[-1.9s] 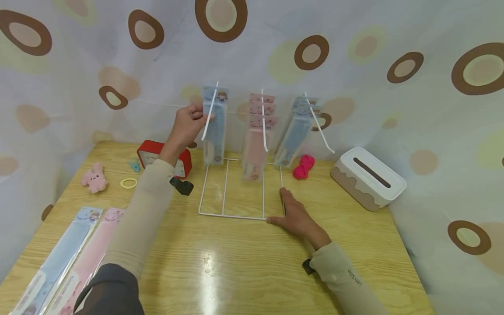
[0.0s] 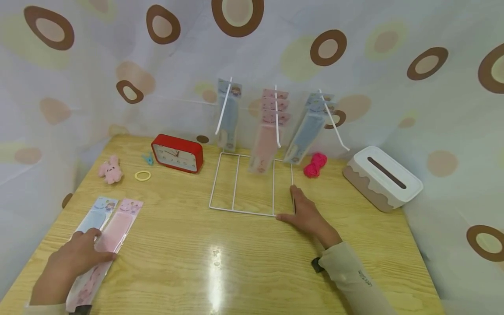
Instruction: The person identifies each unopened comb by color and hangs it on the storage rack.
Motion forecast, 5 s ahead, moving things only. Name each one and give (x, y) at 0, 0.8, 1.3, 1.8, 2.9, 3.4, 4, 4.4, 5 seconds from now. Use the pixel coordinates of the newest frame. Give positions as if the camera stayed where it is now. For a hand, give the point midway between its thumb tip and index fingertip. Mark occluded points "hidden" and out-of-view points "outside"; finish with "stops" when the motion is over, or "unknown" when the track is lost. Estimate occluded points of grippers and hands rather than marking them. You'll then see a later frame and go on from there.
packaged pink comb: (106, 252) (124, 257) (149, 240) (218, 196) (263, 195) (269, 161) (266, 152) stops
left hand: (121, 241) (133, 243) (156, 233) (220, 203) (263, 197) (269, 168) (265, 164) (233, 176) (145, 185)

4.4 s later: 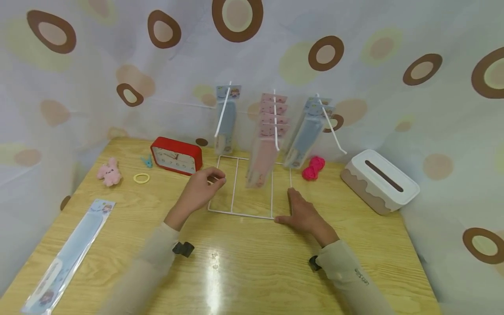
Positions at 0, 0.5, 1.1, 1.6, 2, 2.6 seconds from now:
packaged blue comb: (72, 254) (72, 254) (81, 247) (99, 245) (120, 234) (191, 181)
left hand: (232, 178) (144, 188) (99, 231) (111, 229) (137, 213) (192, 174)

